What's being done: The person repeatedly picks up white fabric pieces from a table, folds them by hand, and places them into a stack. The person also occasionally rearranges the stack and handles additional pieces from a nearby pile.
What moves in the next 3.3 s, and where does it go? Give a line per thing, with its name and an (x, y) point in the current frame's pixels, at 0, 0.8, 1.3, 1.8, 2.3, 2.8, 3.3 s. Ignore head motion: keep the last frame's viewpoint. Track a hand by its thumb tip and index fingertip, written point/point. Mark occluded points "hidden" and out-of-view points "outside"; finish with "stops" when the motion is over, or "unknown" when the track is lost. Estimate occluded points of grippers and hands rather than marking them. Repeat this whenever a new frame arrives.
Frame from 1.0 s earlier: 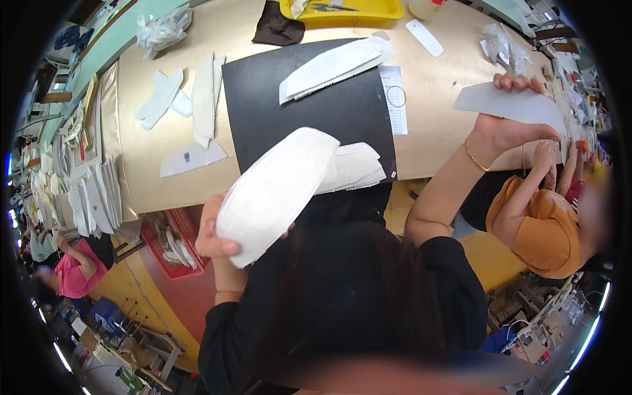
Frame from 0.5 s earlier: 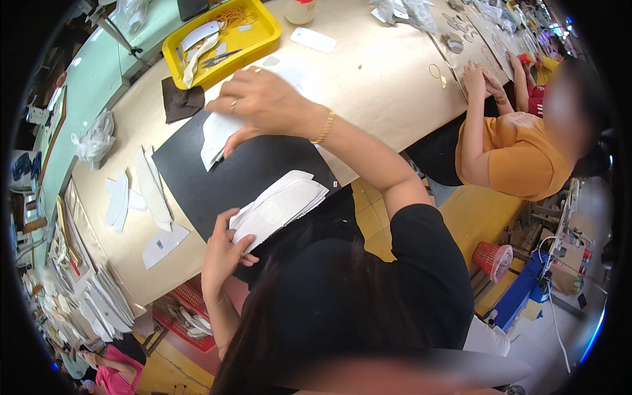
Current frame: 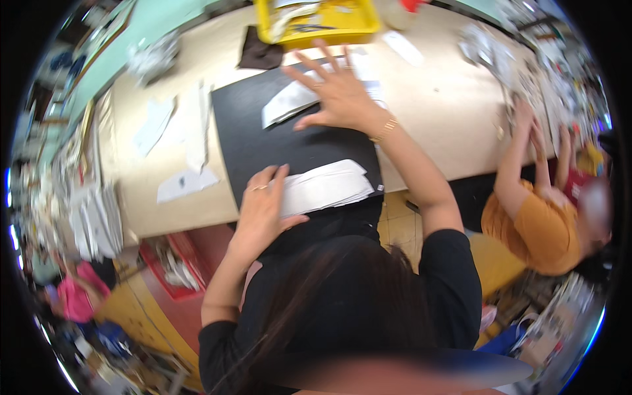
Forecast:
stack of white fabric pieces: (318, 190) (309, 185) (315, 195) (295, 169) (306, 180) (293, 178) (297, 197)
long off-white fabric piece: (197, 126) (197, 126) (197, 126) (197, 126) (197, 126) (200, 117) (210, 111)
left hand: (299, 216)/(283, 167) (297, 206)/(291, 167) (297, 213)/(296, 182) (292, 192)/(279, 155) (295, 195)/(288, 164) (202, 129)/(183, 133) (214, 136)/(204, 124)
right hand: (299, 130)/(287, 72) (337, 198)/(312, 153) (337, 207)/(321, 165) (321, 176)/(298, 139) (325, 186)/(314, 155) (322, 188)/(307, 164) (326, 196)/(307, 178)

